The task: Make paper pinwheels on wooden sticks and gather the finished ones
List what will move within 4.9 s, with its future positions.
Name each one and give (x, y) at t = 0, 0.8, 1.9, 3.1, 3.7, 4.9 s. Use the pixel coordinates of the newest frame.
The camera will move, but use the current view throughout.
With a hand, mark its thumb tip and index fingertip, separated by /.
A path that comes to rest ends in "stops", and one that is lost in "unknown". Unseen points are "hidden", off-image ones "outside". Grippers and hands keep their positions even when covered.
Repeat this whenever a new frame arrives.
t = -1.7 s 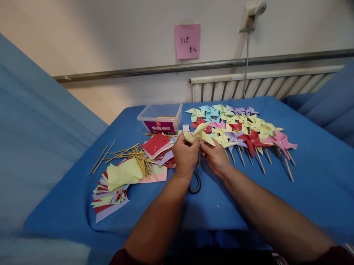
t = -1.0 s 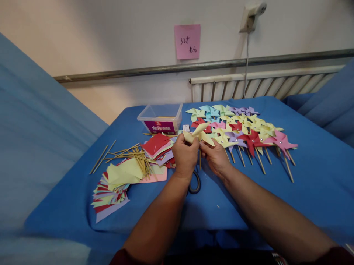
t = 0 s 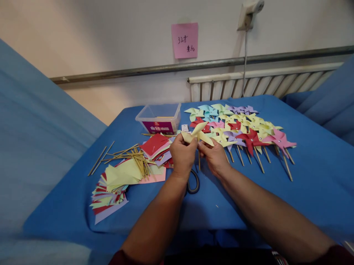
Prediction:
left hand: (196, 138)/(192, 139) (200, 139)/(192, 134) (199, 138)/(193, 137) (192, 136)/(185, 134) (196, 139)/(188, 133) (192, 133)/(192, 135)
right hand: (197, 143)/(201, 144) (198, 142)/(201, 142) (196, 144)/(198, 141) (193, 147)/(194, 149) stops

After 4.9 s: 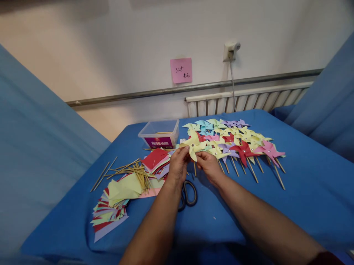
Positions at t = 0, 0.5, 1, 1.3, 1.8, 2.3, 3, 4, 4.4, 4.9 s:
yellow paper pinwheel on a wooden stick: (193, 146) (191, 149) (192, 149) (193, 150) (193, 150) (196, 152) (198, 150) (199, 154) (202, 156) (196, 152)
left hand: (190, 147)/(190, 149) (191, 149)/(188, 149) (192, 150)/(189, 150) (193, 150)/(190, 151) (193, 150)/(190, 150) (198, 153)/(196, 152) (197, 150)/(196, 153) (200, 156)/(196, 157) (203, 160)/(200, 160) (196, 152)/(194, 152)
right hand: (192, 156)/(194, 159) (193, 157)/(195, 151) (194, 156)/(197, 153) (195, 154)/(198, 154) (205, 146)/(200, 150) (202, 148)/(201, 152) (199, 151)/(200, 151) (200, 150)/(200, 146) (201, 150)/(202, 150) (210, 143)/(203, 148)

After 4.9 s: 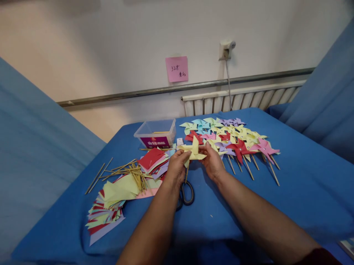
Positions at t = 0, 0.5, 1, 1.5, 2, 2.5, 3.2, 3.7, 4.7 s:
yellow paper pinwheel on a wooden stick: (192, 152) (183, 148) (193, 145) (256, 146) (255, 148) (255, 151) stops
left hand: (193, 152)/(190, 151) (184, 147)/(180, 148) (194, 148)/(190, 145) (197, 150)/(195, 148) (199, 152)/(195, 150) (201, 157)/(199, 156) (162, 150)/(160, 148) (154, 162)/(152, 160) (151, 164)/(153, 161)
right hand: (207, 142)/(200, 147) (184, 164)/(189, 165) (193, 161)/(197, 164) (259, 164)/(259, 169) (261, 165)/(261, 166) (218, 160)/(219, 163) (191, 154)/(190, 160) (188, 160)/(188, 166) (184, 164)/(185, 169)

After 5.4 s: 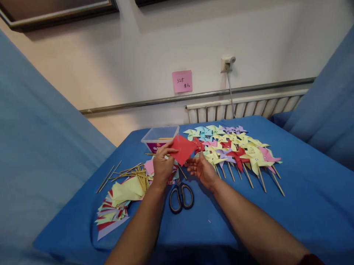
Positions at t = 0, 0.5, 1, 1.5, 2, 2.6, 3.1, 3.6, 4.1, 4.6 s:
red paper square with diagonal slits: (182, 149) (188, 149) (191, 157) (189, 159) (191, 161) (191, 161) (188, 161) (183, 165) stops
left hand: (171, 156)/(177, 152) (182, 156)/(180, 149) (195, 163)/(192, 162) (192, 164)/(189, 163) (187, 162)/(189, 160) (195, 168)/(192, 163) (195, 169)/(194, 161) (183, 158)/(180, 156) (186, 158)/(187, 155) (186, 158)/(185, 155)
right hand: (201, 151)/(187, 161) (196, 153)/(194, 153) (199, 153)/(197, 155) (195, 156)/(196, 153) (198, 155)/(199, 152) (197, 155)/(198, 153) (196, 156)/(197, 154) (194, 159)/(194, 155) (193, 160)/(192, 156) (192, 161)/(192, 158)

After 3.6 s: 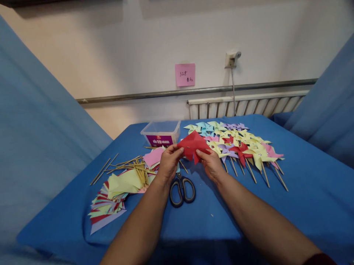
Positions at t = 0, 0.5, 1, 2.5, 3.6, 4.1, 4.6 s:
red paper square with diagonal slits: (193, 146) (192, 148) (190, 149) (186, 146) stops
right hand: (196, 151)/(196, 147) (196, 152)/(194, 149) (194, 153)/(193, 151) (189, 160)/(189, 158) (189, 160)/(190, 161) (192, 154)/(189, 160) (189, 159)/(190, 162)

